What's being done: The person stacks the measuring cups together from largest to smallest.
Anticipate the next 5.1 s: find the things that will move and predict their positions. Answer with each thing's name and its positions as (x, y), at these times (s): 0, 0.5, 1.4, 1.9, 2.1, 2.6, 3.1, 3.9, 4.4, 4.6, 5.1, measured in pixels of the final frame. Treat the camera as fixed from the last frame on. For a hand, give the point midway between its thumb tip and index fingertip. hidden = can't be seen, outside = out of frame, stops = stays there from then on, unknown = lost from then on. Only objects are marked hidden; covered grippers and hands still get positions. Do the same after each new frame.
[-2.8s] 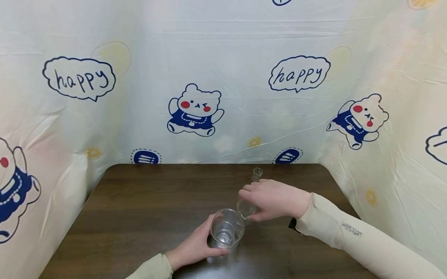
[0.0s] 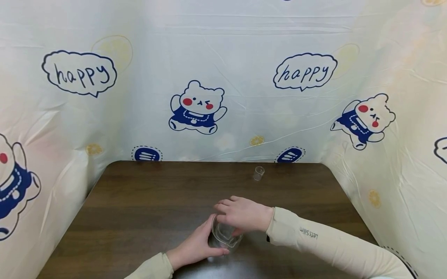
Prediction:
right hand: (219, 229) (219, 227) (227, 220) (238, 211) (243, 205) (255, 189) (258, 181) (254, 172) (254, 171) (254, 174) (256, 176)

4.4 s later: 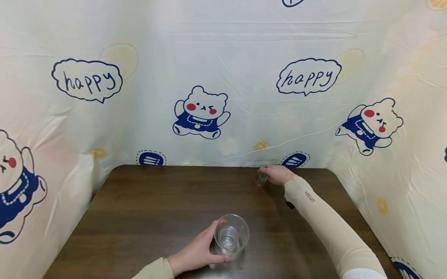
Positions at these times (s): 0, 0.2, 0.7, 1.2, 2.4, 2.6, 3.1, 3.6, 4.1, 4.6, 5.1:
smallest clear glass measuring cup: (262, 178) (262, 179) (265, 180) (266, 183) (270, 190) (270, 191) (269, 194) (265, 197) (261, 199) (254, 200) (245, 207)
right hand: (257, 176) (258, 178) (260, 181) (261, 183) (265, 189) (266, 191) (264, 193) (261, 195) (257, 196) (251, 198) (241, 205)

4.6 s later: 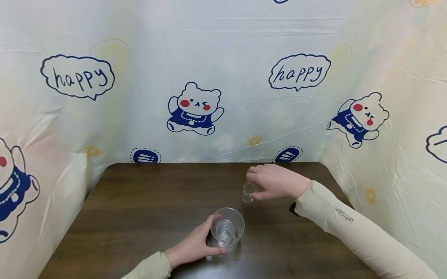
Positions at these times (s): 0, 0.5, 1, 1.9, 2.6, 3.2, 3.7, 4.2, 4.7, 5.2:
smallest clear glass measuring cup: (249, 194) (240, 200) (231, 212) (226, 227) (225, 230) stops
right hand: (245, 191) (236, 199) (227, 210) (220, 224) (219, 225) (218, 226) (217, 224) (223, 220) (237, 210) (250, 207)

